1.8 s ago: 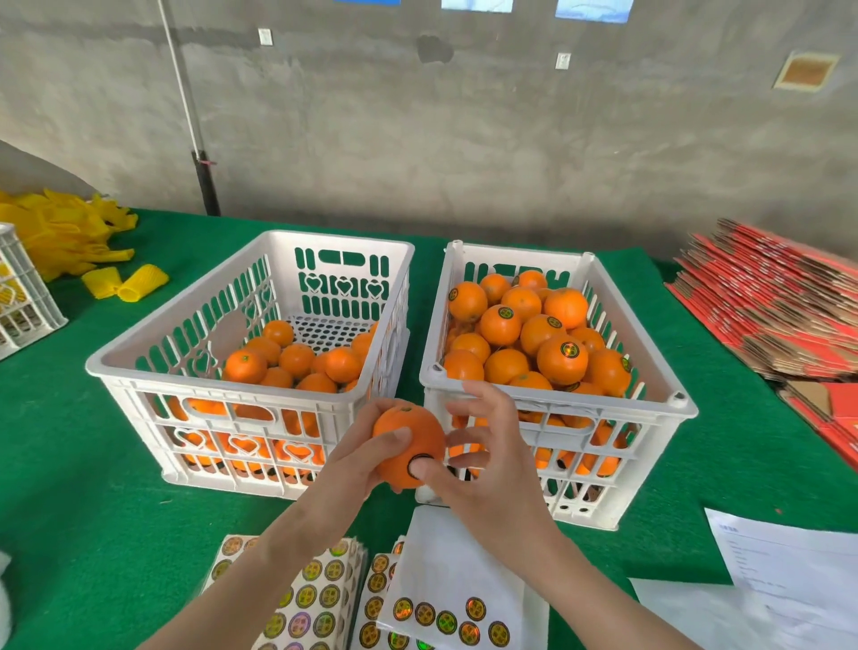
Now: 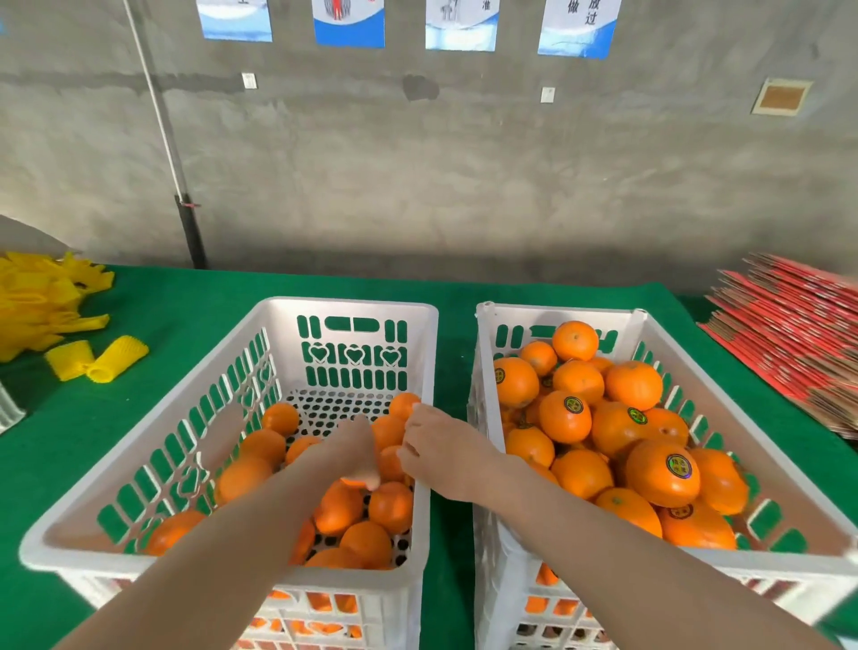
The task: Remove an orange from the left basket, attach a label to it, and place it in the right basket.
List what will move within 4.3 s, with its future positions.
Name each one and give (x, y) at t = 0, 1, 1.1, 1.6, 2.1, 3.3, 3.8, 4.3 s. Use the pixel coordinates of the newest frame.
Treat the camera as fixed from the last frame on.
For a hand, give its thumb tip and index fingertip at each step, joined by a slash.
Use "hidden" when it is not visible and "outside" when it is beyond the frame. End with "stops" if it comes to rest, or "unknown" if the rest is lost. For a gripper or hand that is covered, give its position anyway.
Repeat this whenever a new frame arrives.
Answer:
orange: (357, 469) outside outside outside outside outside outside outside
left hand: (379, 465)/(363, 418) outside outside outside outside outside outside outside
right hand: (400, 440)/(410, 450) outside outside outside outside outside outside outside

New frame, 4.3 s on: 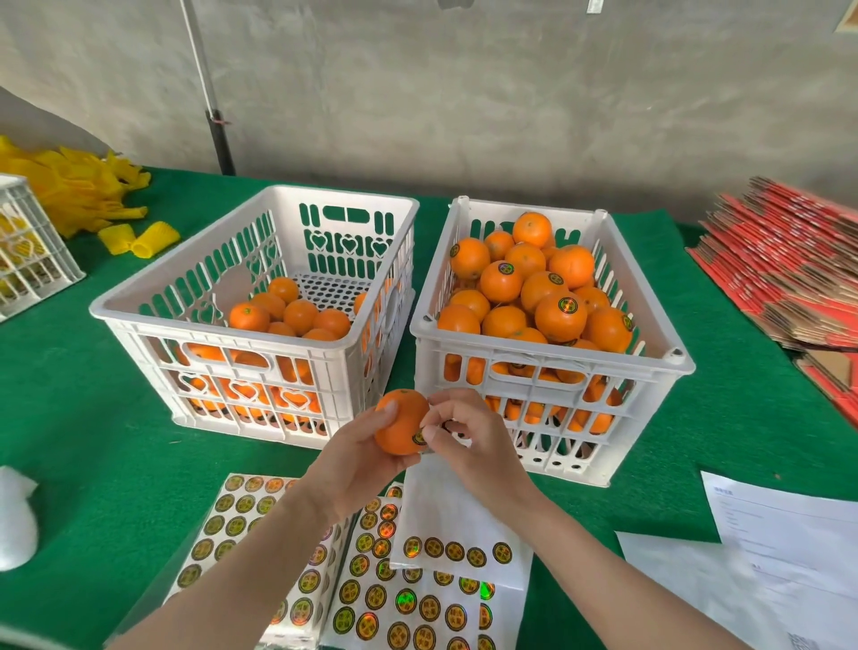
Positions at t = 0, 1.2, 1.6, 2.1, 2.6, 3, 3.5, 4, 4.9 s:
orange: (402, 422) (486, 272) (509, 318) (500, 313) stops
orange: (248, 318) (248, 318) (248, 318) (237, 309) (259, 237) (367, 382) (384, 447) (383, 452) (391, 431)
white sticker sheet with few labels: (463, 523) (463, 523) (463, 523) (463, 523) (463, 523) (471, 524) (439, 498) (423, 502) (412, 502)
round holographic label: (421, 437) (495, 263) (501, 283) (506, 302) stops
round holographic label: (501, 552) (501, 552) hidden hidden hidden (488, 543) (466, 516) (466, 513) (403, 438)
left hand: (409, 413)/(424, 400) (433, 282)/(444, 287) (390, 303)/(424, 302) (264, 297)/(268, 289) (289, 259)/(280, 229) (386, 413)/(390, 382) (399, 453)/(399, 446) (396, 453)/(400, 454) (397, 433)/(412, 420)
right hand: (419, 429)/(417, 431) (457, 290)/(496, 223) (485, 312)/(500, 259) (323, 315)/(324, 320) (330, 303)/(317, 303) (476, 476)/(501, 510) (468, 440)/(461, 449) (462, 515)/(461, 500) (408, 435)/(417, 409)

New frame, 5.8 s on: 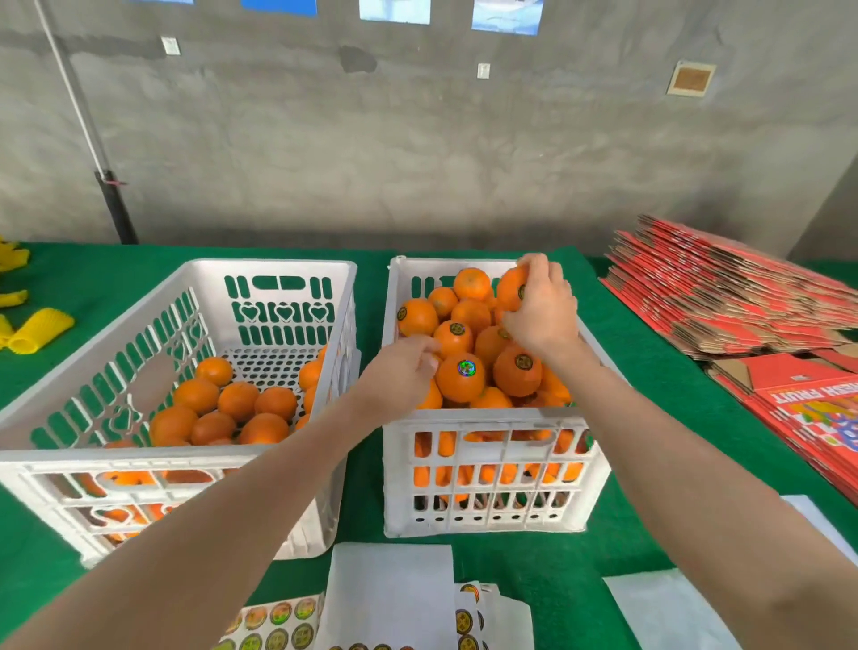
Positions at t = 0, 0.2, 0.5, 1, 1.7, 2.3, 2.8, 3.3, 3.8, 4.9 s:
orange: (519, 290) (538, 326) (541, 336) stops
orange: (264, 430) (264, 430) (264, 430) (265, 436) (233, 380) (335, 571) (367, 575) (354, 580) (348, 576) (344, 552)
white sticker sheet with few labels: (390, 600) (390, 600) (390, 600) (390, 600) (390, 600) (390, 594) (406, 551) (410, 552) (413, 554) (383, 600)
round holographic label: (518, 384) (535, 362) (556, 333) stops
round holographic label: hidden hidden hidden hidden (368, 634) outside (443, 606) (413, 631) (406, 646) (383, 548)
left hand: (432, 347)/(440, 338) (417, 361)/(437, 355) (294, 322)/(314, 313) (275, 436)/(270, 409) (254, 430)/(244, 339) (359, 583)/(346, 560) (388, 592)/(386, 563) (355, 595)/(374, 542) (346, 585)/(367, 540) (369, 614)/(360, 511)
right hand: (507, 314)/(521, 265) (533, 334)/(540, 302) (472, 309)/(464, 279) (302, 391)/(281, 379) (352, 471)/(345, 476) (429, 559)/(414, 531) (435, 587)/(433, 555) (410, 623)/(405, 590) (407, 611)/(395, 600) (391, 531)/(376, 531)

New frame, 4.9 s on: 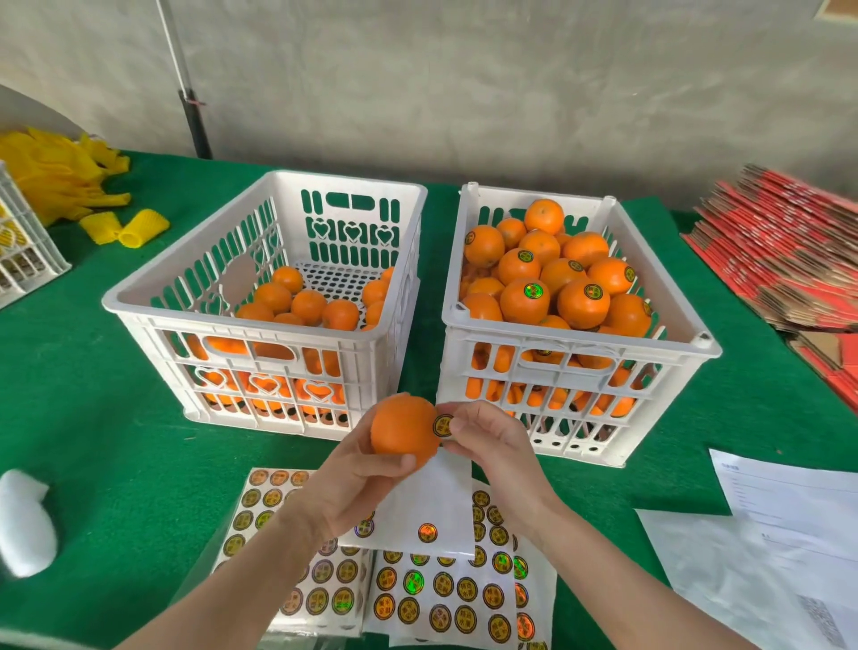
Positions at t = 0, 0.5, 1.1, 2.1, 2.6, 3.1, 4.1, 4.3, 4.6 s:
orange: (405, 430) (416, 399) (431, 382) (500, 200) (487, 207) stops
orange: hidden hidden hidden hidden hidden (314, 253) (364, 464) (375, 451) (380, 443)
white sticker sheet with few labels: (418, 509) (418, 509) (418, 509) (418, 509) (418, 509) (418, 509) (439, 510) (443, 526) (445, 516)
round holographic label: (444, 425) (464, 405) (444, 388) (507, 179) hidden hidden hidden hidden hidden
round holographic label: hidden hidden hidden hidden hidden hidden (387, 491) (399, 477) (408, 478)
round holographic label: hidden (365, 522) (365, 522) hidden hidden hidden (381, 502) (389, 485) (404, 489)
left hand: (426, 476)/(419, 405) (416, 410)/(433, 357) (430, 391)/(450, 349) (336, 265)/(355, 262) unknown
right hand: (448, 421)/(434, 419) (468, 401)/(463, 410) (439, 384)/(452, 387) (482, 212)/(514, 182) (363, 256)/(362, 254) (376, 331)/(376, 334) (403, 435)/(410, 409) (403, 457)/(404, 458) (405, 467)/(395, 456)

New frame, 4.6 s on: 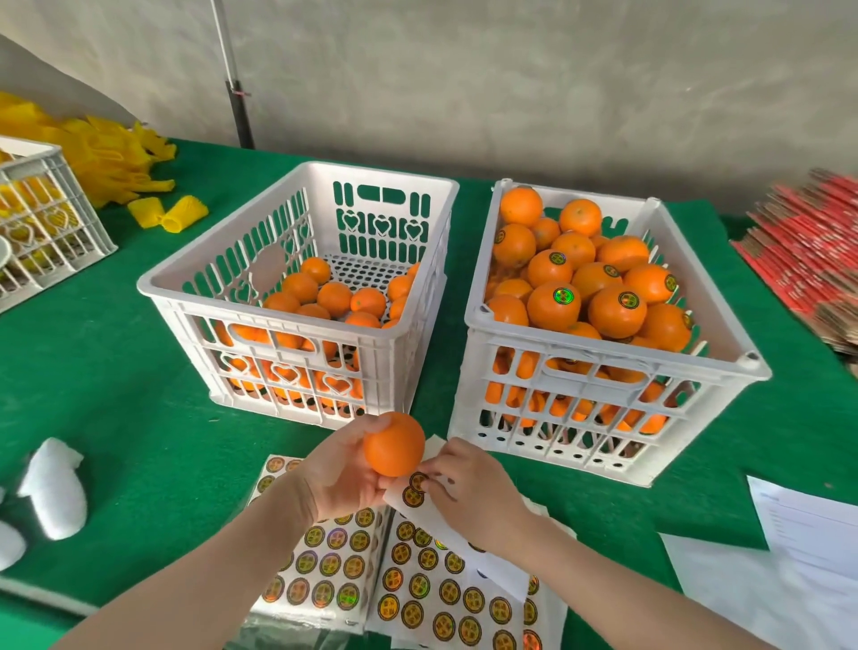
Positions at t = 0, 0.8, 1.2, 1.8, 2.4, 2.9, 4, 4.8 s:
orange: (393, 444) (400, 442) (410, 421) (437, 420) (432, 411) (434, 402) (575, 198) (604, 241)
white sticker sheet with few labels: (456, 523) (467, 502) stops
round holographic label: (420, 481) (440, 460) (441, 448) (446, 435) (450, 421) (446, 410) (583, 197) (609, 251)
round holographic label: (413, 496) hidden hidden hidden hidden hidden (444, 241) (369, 209)
left hand: (400, 435)/(417, 440) (403, 438)/(416, 420) (415, 408)/(431, 418) (443, 406)/(449, 396) (422, 403)/(436, 386) (432, 384)/(445, 380) (409, 244)/(432, 244) (362, 243)/(380, 224)
right hand: (417, 470)/(408, 457) (442, 456)/(442, 461) (455, 444)/(455, 448) (430, 448)/(467, 345) (452, 414)/(453, 424) (447, 402)/(452, 408) (558, 219)/(587, 173) (399, 240)/(399, 252)

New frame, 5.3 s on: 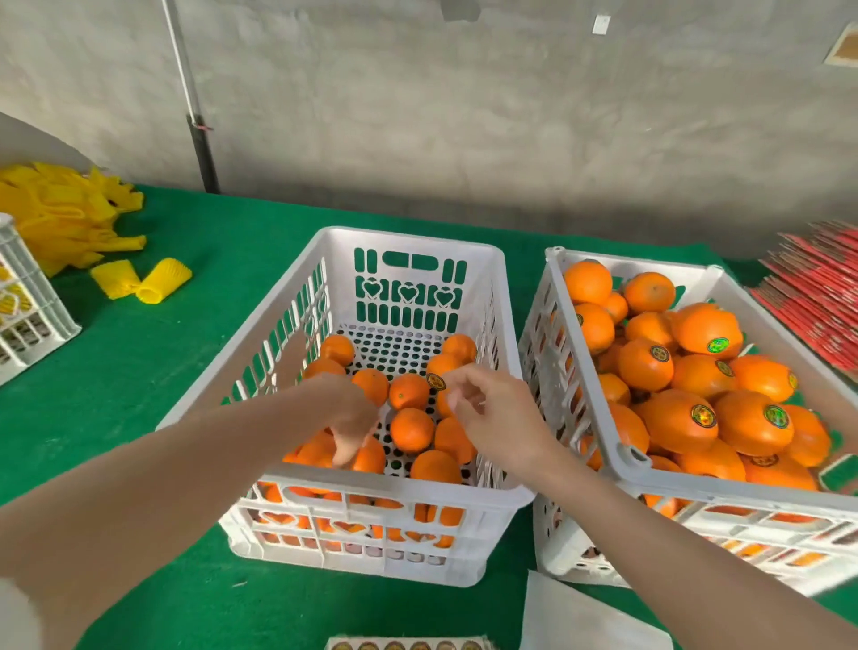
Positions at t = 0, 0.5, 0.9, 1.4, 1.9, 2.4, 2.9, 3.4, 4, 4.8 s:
orange: hidden (418, 384) (563, 444) (790, 569) (743, 577) (710, 567) (715, 561) (773, 549) (743, 274) (781, 309)
round holographic label: (437, 382) (467, 329) (620, 345) (814, 437) (770, 452) (723, 554) (689, 546) (721, 535) (730, 268) hidden
right hand: (449, 389)/(435, 382) (444, 406)/(461, 330) (518, 474)/(623, 346) (694, 591)/(801, 430) (695, 603)/(773, 452) (711, 538)/(729, 564) (687, 538)/(707, 553) (715, 527)/(753, 466) (704, 289)/(734, 250) (589, 324)/(578, 293)

